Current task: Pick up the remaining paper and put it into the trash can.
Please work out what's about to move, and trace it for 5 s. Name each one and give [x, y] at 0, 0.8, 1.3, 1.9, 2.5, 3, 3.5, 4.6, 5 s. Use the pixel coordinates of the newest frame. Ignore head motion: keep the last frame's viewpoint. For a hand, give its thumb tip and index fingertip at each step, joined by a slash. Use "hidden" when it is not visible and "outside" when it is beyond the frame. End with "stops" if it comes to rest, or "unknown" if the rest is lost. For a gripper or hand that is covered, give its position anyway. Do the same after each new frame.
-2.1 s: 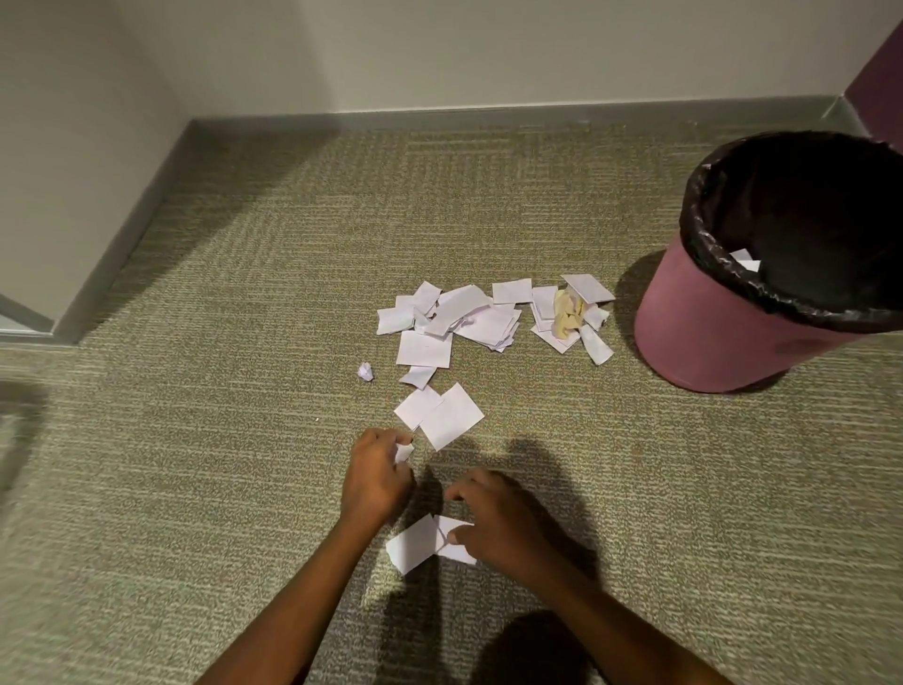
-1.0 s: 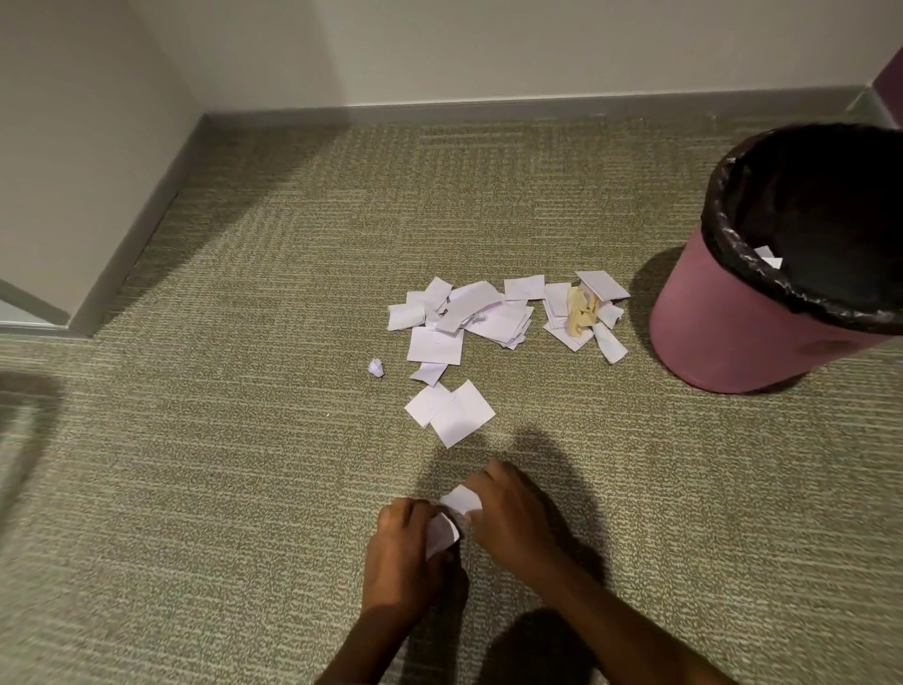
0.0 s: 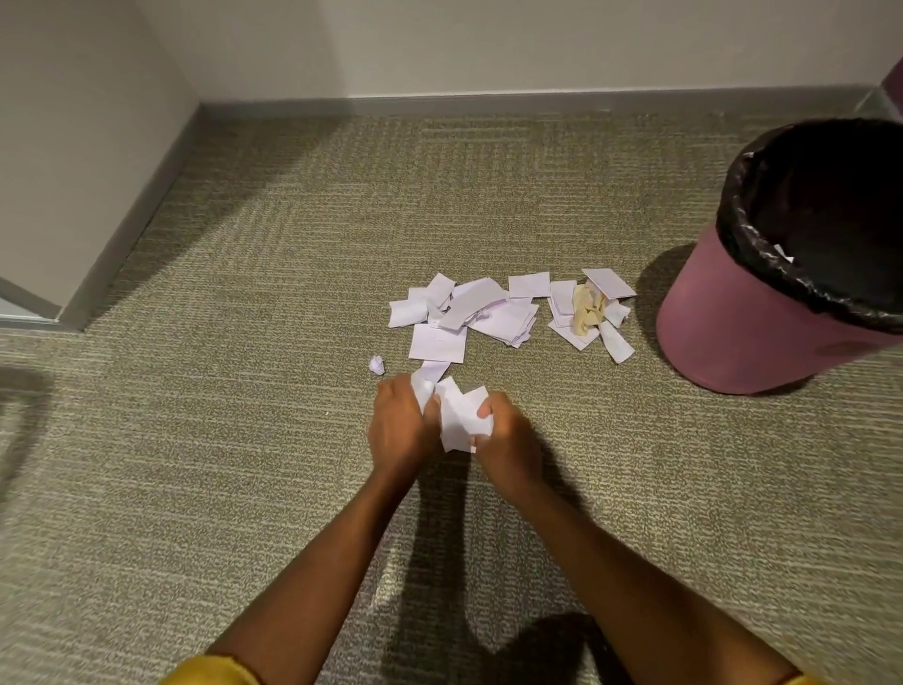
bunch of white paper scraps: [454, 411] [508, 380] [751, 204] [872, 235] hidden hidden hidden hidden hidden
bunch of white paper scraps: [437, 346] [437, 346] [437, 346] [437, 346] [437, 346] [437, 346] [439, 347] [580, 261] [893, 154]
left hand: [434, 393]/[413, 387] [495, 370]/[495, 374] [727, 127]/[741, 190] [854, 91]/[820, 196] [421, 342]/[412, 337] [374, 369]/[381, 358] [400, 322]/[414, 325] [550, 255]/[556, 248] [846, 148]/[823, 164]
right hand: [478, 436]/[483, 418] [526, 384]/[528, 373] [768, 196]/[763, 172] outside [609, 286]/[604, 281] [455, 386]/[471, 356] [439, 372]/[448, 358] [607, 248]/[646, 214] outside

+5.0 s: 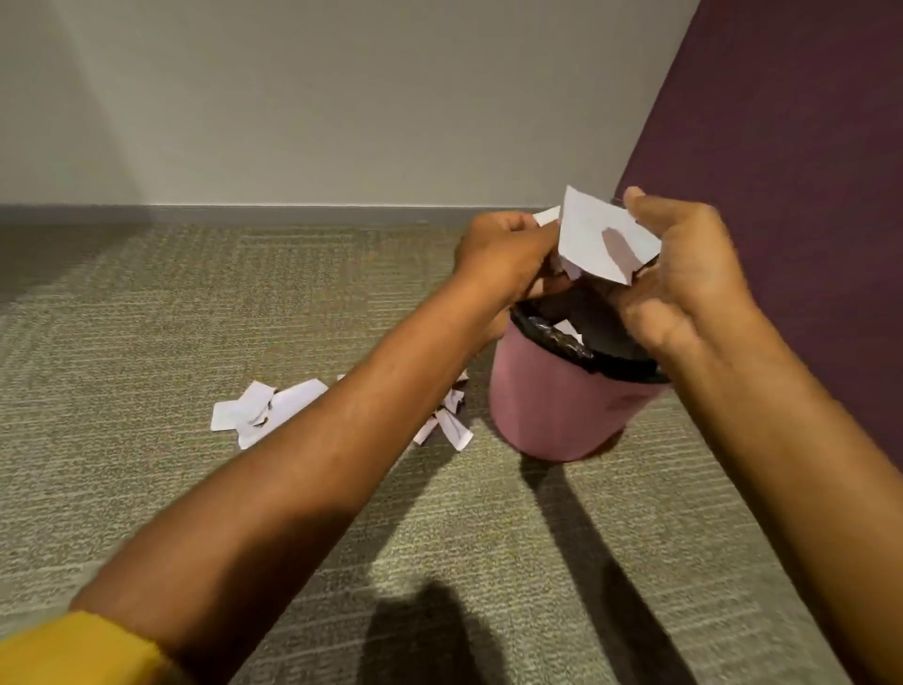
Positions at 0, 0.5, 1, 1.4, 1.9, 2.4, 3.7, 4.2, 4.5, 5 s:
bunch of white paper scraps: [293, 404] [293, 404] [293, 404] [305, 405] [323, 420] [318, 426] [404, 330] [634, 230] [626, 315] hidden
bunch of white paper scraps: [241, 411] [241, 411] [241, 411] [257, 399] [285, 437] [294, 455] [283, 465] stops
left hand: [569, 234]/[555, 246] [558, 207]/[575, 242] [279, 340]/[266, 331] [315, 420]/[282, 393] [317, 438]/[304, 413] [289, 439]/[297, 410] [379, 335]/[402, 333] [577, 242]/[584, 255] [583, 282]/[588, 284] [444, 347]/[453, 339]
right hand: [620, 204]/[611, 204] [667, 228]/[672, 228] [494, 311]/[498, 291] [412, 413]/[414, 393] [349, 452]/[363, 417] [342, 464]/[347, 399] [394, 346]/[404, 323] [617, 249]/[635, 227] [640, 292]/[672, 255] [531, 319]/[540, 286]

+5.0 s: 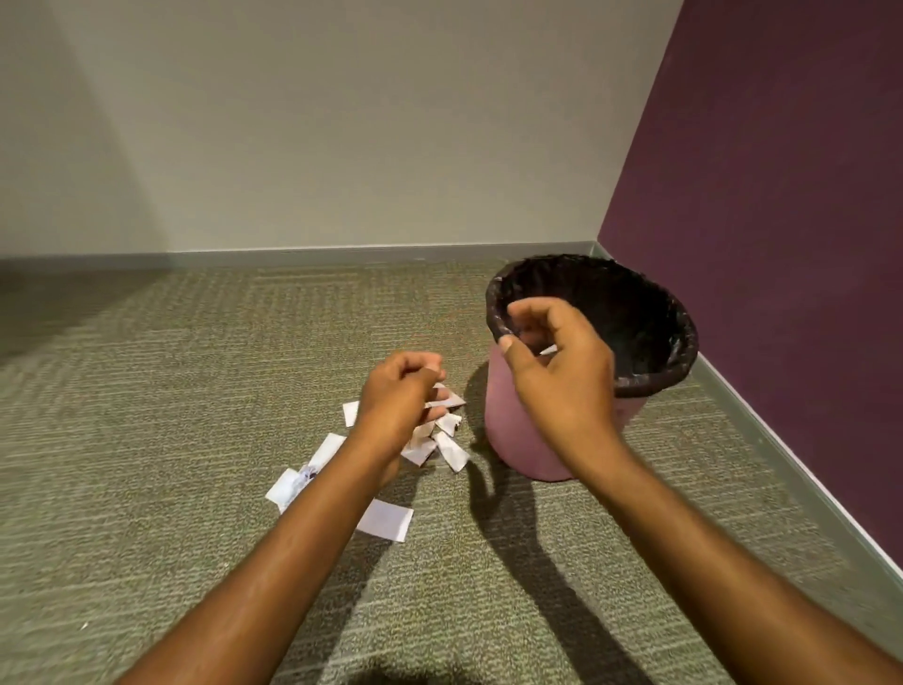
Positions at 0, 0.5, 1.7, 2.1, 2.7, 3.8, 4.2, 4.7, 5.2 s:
bunch of white paper scraps: [292, 487] [314, 490] [298, 503] [292, 518] [317, 451] [604, 339] hidden hidden hidden
left hand: [433, 369]/[442, 361] [340, 512]/[299, 476] [266, 526]/[264, 537] [270, 538]/[268, 550] [295, 465]/[311, 446] [551, 248]/[556, 298] [485, 273]/[507, 287] [336, 485]/[328, 480] [299, 540]/[290, 539]
right hand: [506, 340]/[513, 311] [415, 451]/[413, 428] [364, 508]/[366, 504] [327, 523]/[324, 518] [346, 452]/[340, 424] [629, 293]/[649, 279] [583, 298]/[587, 279] [401, 393]/[402, 376] [365, 454]/[366, 441]

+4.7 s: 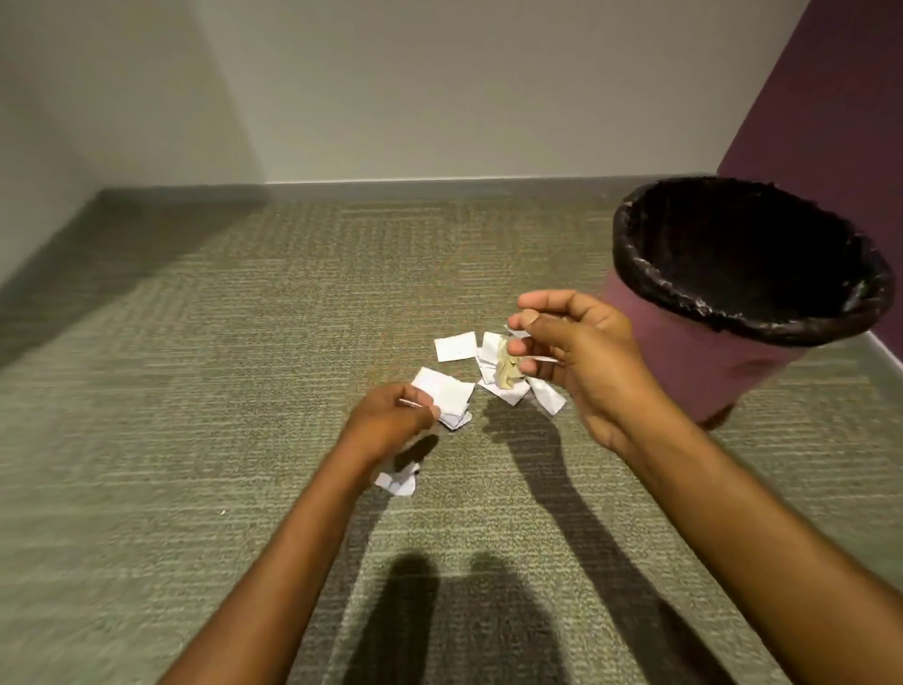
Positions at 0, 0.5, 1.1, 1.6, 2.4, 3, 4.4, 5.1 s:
bunch of white paper scraps: [444, 395] [444, 395] [436, 395] [465, 394] [501, 316] [766, 189] hidden hidden
left hand: [441, 415]/[432, 410] [400, 463]/[393, 461] [388, 401]/[397, 393] [446, 399]/[426, 393] [475, 303]/[501, 323] [706, 135]/[767, 197] [469, 360]/[462, 330] [436, 376]/[449, 367]
right hand: [523, 325]/[523, 307] [470, 388]/[470, 374] [448, 422]/[454, 412] [491, 403]/[489, 389] [503, 335]/[509, 320] [765, 209]/[804, 169] [564, 318]/[556, 300] [518, 396]/[494, 351]

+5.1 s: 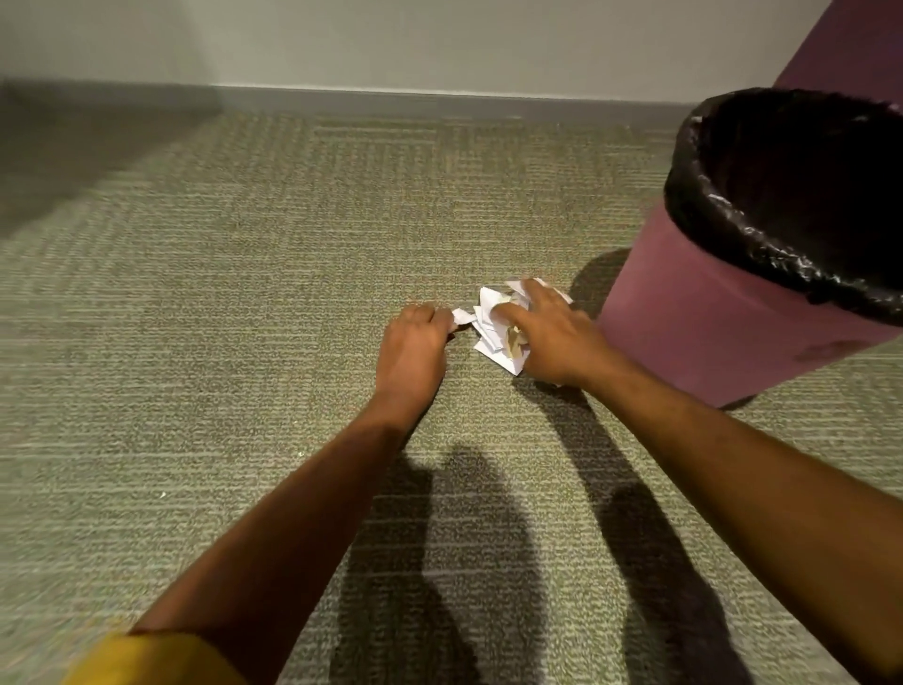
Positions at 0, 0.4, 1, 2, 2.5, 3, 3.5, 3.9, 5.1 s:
white paper slip: [461, 316] [445, 319] [475, 296] outside hidden hidden hidden hidden hidden
crumpled tan paper with white scraps: [518, 325] [517, 350] [555, 278] outside hidden hidden hidden hidden hidden
bunch of white paper scraps: [498, 336] [498, 336] [498, 336] [498, 336] [498, 336] [524, 350] [529, 347] [517, 343] [549, 325]
left hand: [426, 337]/[442, 326] [424, 331]/[437, 316] [463, 312]/[469, 302] [845, 115]/[806, 96] [644, 142]/[644, 122] [503, 392]/[502, 319] [492, 352]/[491, 340] [483, 344]/[467, 351] [529, 340]/[529, 332]
right hand: [521, 363]/[497, 308] [532, 360]/[507, 333] [530, 302]/[537, 258] outside outside [646, 256]/[645, 226] [535, 392]/[554, 367] [543, 399]/[544, 371] [560, 356]/[571, 352]

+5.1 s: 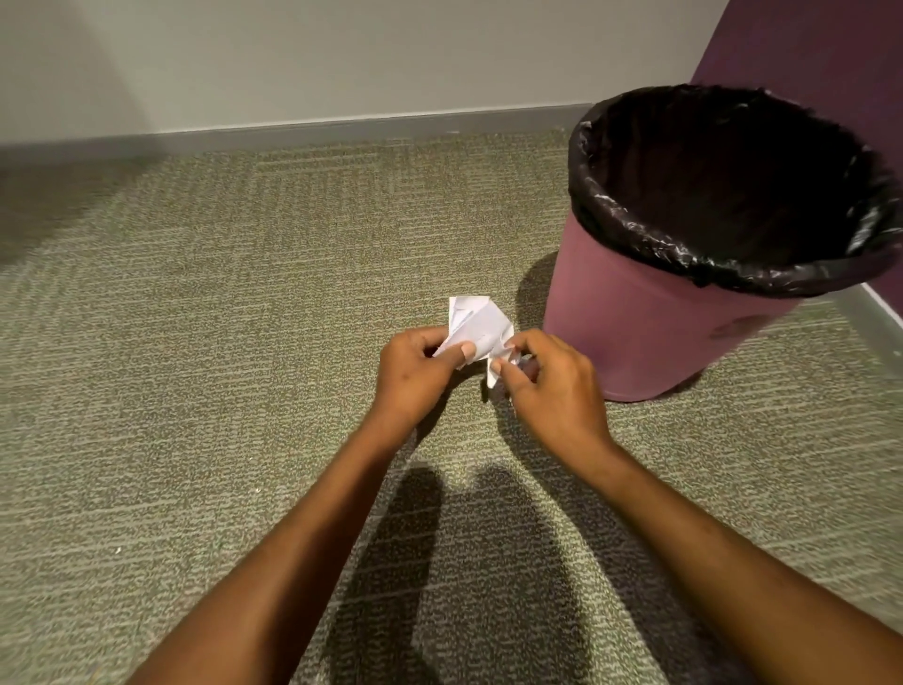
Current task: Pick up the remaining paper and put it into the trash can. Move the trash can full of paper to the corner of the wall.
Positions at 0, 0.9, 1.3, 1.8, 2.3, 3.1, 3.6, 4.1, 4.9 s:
pink trash can with black liner: [713, 237] [713, 237] [713, 237] [713, 237] [713, 237] [693, 232] [701, 216] [762, 36] [711, 22]
bunch of white paper scraps: [481, 333] outside outside hidden hidden hidden hidden hidden hidden
left hand: [469, 349]/[470, 341] [791, 17]/[711, 9] [843, 81]/[788, 35] outside outside [653, 151]/[608, 143] [665, 135]/[654, 135] outside outside
right hand: [498, 361]/[509, 356] [802, 3]/outside [868, 89]/[874, 10] outside outside [893, 207]/[890, 235] [894, 197]/outside outside [784, 22]/[787, 36]

